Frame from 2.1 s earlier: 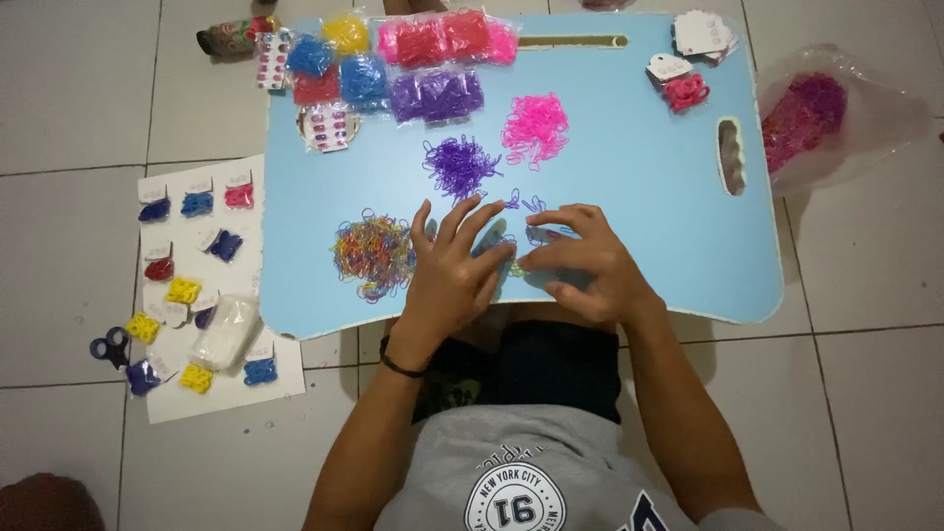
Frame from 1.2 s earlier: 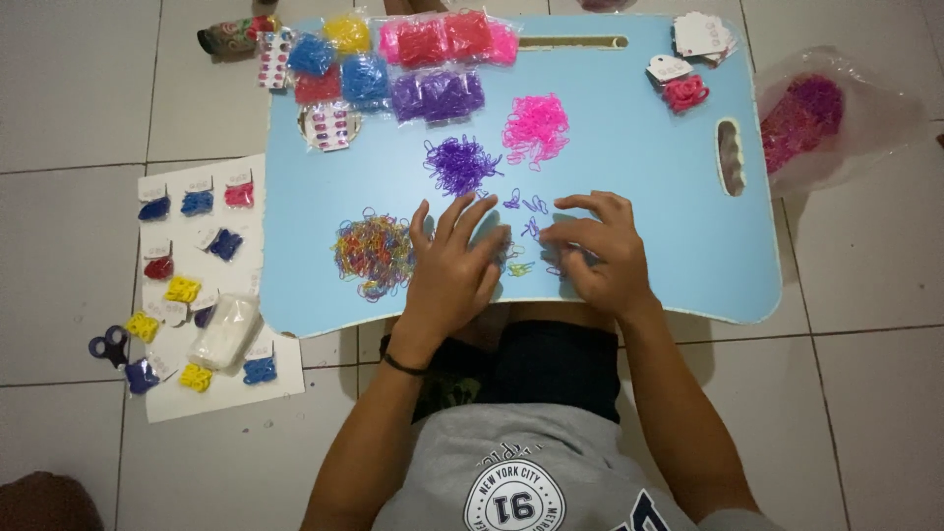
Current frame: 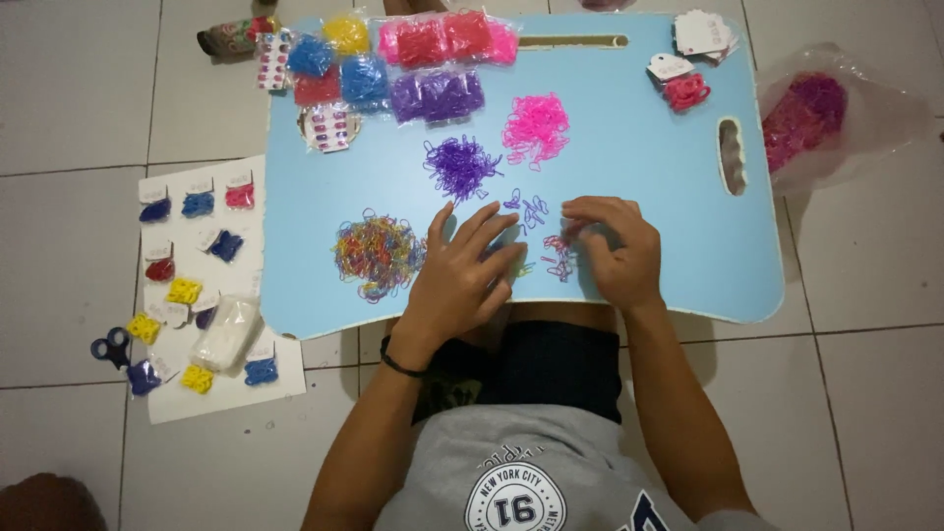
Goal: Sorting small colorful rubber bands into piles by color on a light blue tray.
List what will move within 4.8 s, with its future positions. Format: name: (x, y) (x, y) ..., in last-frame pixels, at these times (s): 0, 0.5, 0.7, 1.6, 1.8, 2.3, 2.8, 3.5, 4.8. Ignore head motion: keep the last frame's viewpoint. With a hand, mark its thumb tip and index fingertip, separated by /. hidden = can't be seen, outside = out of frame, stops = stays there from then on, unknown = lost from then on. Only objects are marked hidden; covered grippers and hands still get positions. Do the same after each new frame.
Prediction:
small bunch of mixed-color rubber bands: (543, 261) (541, 260) (540, 261) (541, 261) (537, 261) (535, 262) (520, 257) (469, 257) (514, 261)
left hand: (510, 272)/(527, 250) (511, 274)/(527, 251) (509, 274)/(528, 251) (508, 269)/(527, 248) (508, 271)/(527, 249) (496, 259)/(523, 238) (466, 247)/(503, 232) (406, 241)/(442, 234) (513, 272)/(518, 256)
right hand: (588, 231)/(566, 215) (586, 231)/(567, 222) (578, 242)/(553, 231) (618, 250)/(596, 234) (590, 267)/(569, 247) (603, 278)/(587, 257) (594, 268)/(562, 254) (528, 277)/(503, 263) (547, 267)/(534, 237)

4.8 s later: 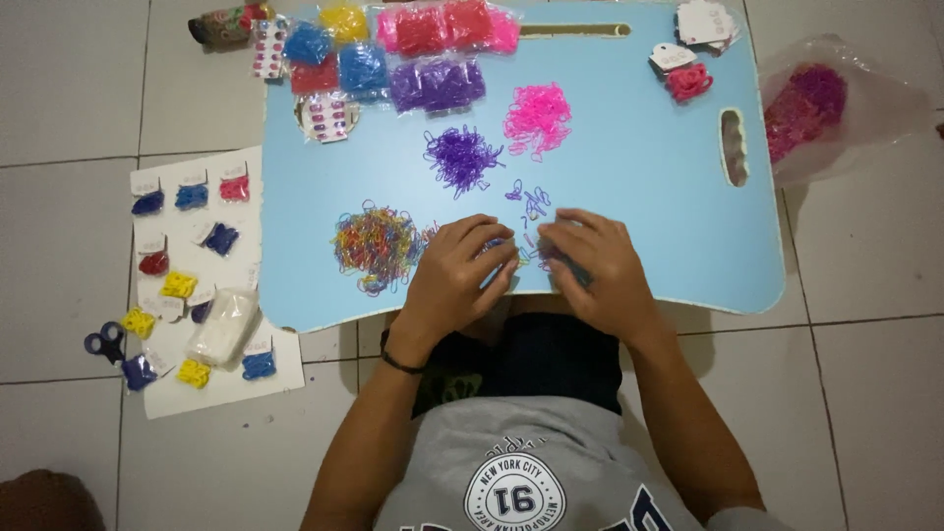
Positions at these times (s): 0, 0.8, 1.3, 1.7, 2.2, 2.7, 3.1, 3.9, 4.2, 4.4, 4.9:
small bunch of mixed-color rubber bands: (516, 254) (522, 256) (537, 258) (538, 258) (540, 258) (537, 258) (517, 256) (507, 258) (499, 257) (491, 254) (442, 255)
left hand: (515, 265)/(520, 249) (514, 265)/(517, 252) (531, 264)/(532, 223) (530, 261)/(535, 222) (527, 257)/(536, 212) (521, 257)/(526, 239) (476, 240)/(499, 227) (450, 239)/(484, 223) (442, 239)/(471, 221) (428, 235)/(459, 216) (404, 236)/(426, 221)
right hand: (550, 260)/(537, 230) (557, 251)/(539, 232) (557, 253)/(548, 208) (557, 255)/(545, 217) (559, 257)/(541, 229) (570, 233)/(558, 197) (559, 266)/(558, 225) (551, 243)/(538, 208) (533, 246)/(518, 214) (534, 248)/(514, 224) (456, 214)/(432, 202)

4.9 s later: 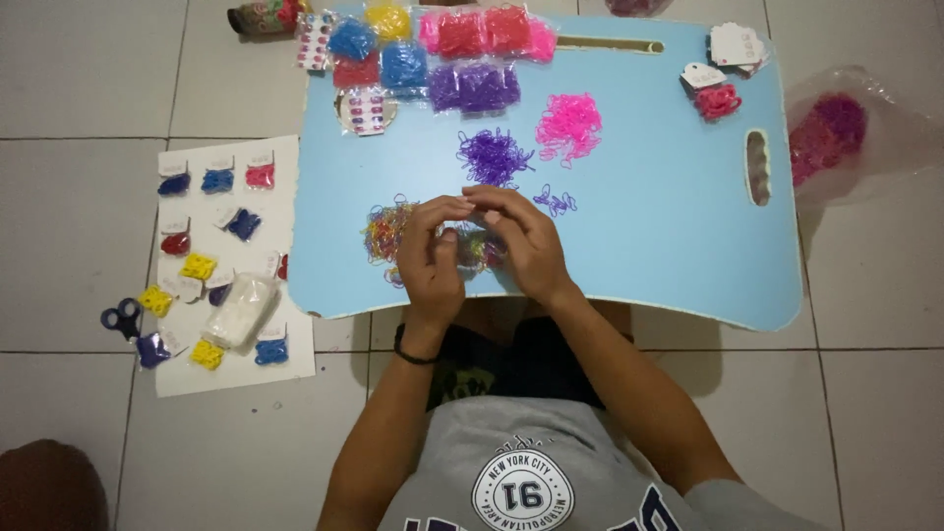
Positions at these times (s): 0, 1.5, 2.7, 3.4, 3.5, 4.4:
large pile of multicolored rubber bands: (395, 236) (395, 236) (424, 231) stops
left hand: (443, 227)/(466, 214) (233, 189)/(278, 177) (485, 233)/(453, 183) (500, 268)/(489, 231) (487, 248)/(484, 227) (473, 246)/(469, 221)
right hand: (492, 211)/(468, 197) (642, 212)/(614, 200) (621, 216)/(601, 204) stops

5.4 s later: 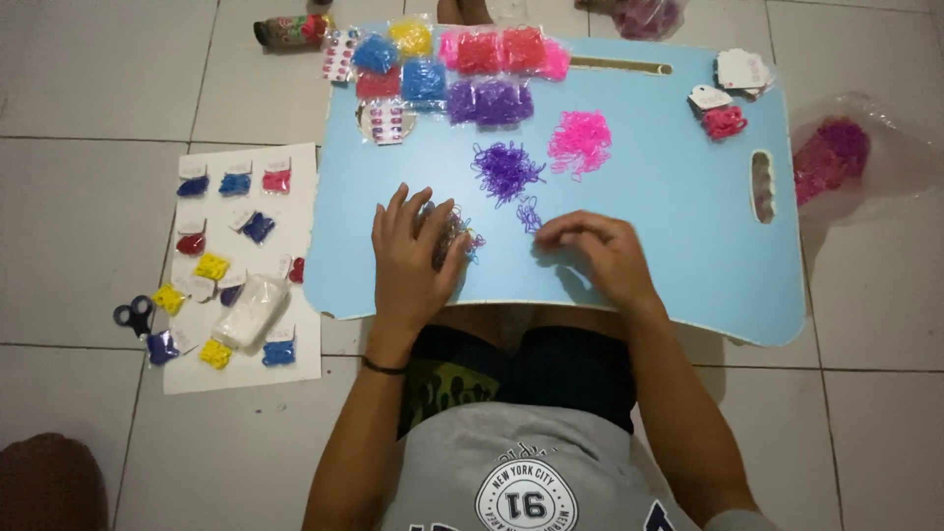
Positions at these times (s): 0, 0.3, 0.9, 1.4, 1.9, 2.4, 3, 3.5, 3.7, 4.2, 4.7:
small bunch of purple rubber bands: (529, 217) (504, 192) hidden hidden hidden hidden hidden hidden hidden hidden hidden
left hand: (467, 238)/(455, 203) (463, 238)/(451, 203) (469, 240)/(451, 200) (489, 240)/(470, 195) (377, 57)/(384, 47) (367, 66)/(363, 51) stops
right hand: (562, 237)/(540, 238) (523, 199)/(495, 198) (616, 133)/(594, 135) (656, 123)/(653, 115) (571, 160)/(574, 137) (571, 145)/(570, 131) (560, 145)/(553, 138) (557, 155)/(543, 155) (559, 156)/(542, 155) (568, 150)/(547, 149) (574, 145)/(565, 153)

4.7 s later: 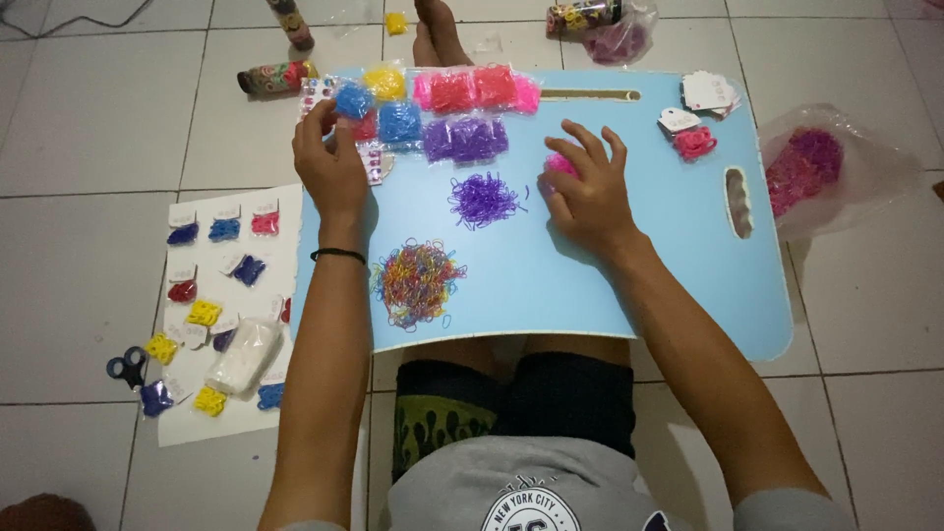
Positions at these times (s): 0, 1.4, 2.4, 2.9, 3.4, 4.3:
left hand: (339, 122)/(331, 101) (336, 122)/(328, 100) (335, 124)/(327, 102) (339, 123)/(329, 103) (305, 135)/(304, 121) (472, 301)/(461, 251)
right hand: (549, 178)/(541, 186) (472, 234)/(476, 177) (456, 220)/(464, 174) (444, 228)/(439, 205) (483, 236)/(478, 222) (522, 267)/(523, 257)

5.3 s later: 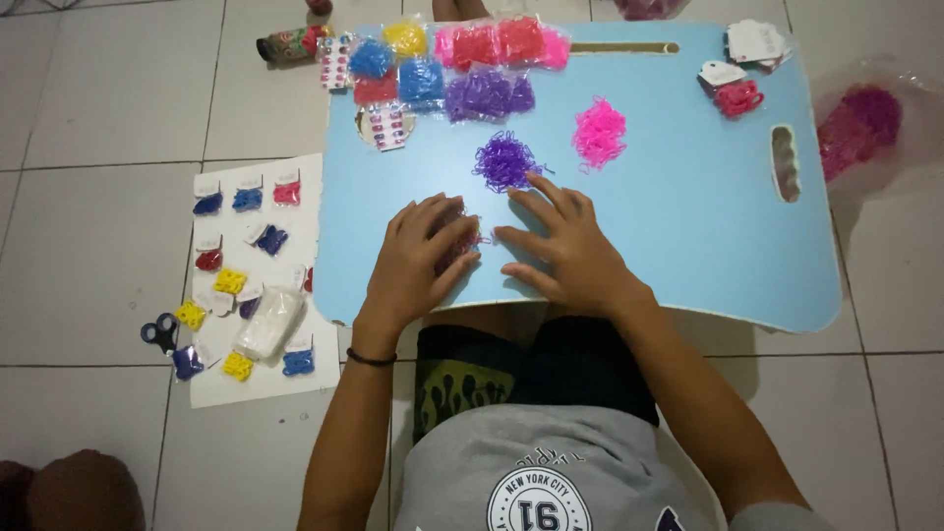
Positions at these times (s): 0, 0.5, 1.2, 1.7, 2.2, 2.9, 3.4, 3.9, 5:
left hand: (478, 257)/(478, 221) (478, 252)/(469, 228) (484, 258)/(488, 228) (484, 259)/(490, 262) (484, 261)/(497, 260) (492, 266)/(512, 246) (491, 267)/(512, 245) (492, 266)/(510, 242) (491, 272)/(508, 255)
right hand: (500, 271)/(498, 235) (489, 280)/(481, 212) (544, 243)/(548, 224) (514, 278)/(519, 247) (507, 295)/(505, 254) (515, 278)/(520, 253) (517, 279)/(527, 264) (518, 272)/(524, 265) (507, 279)/(506, 236)

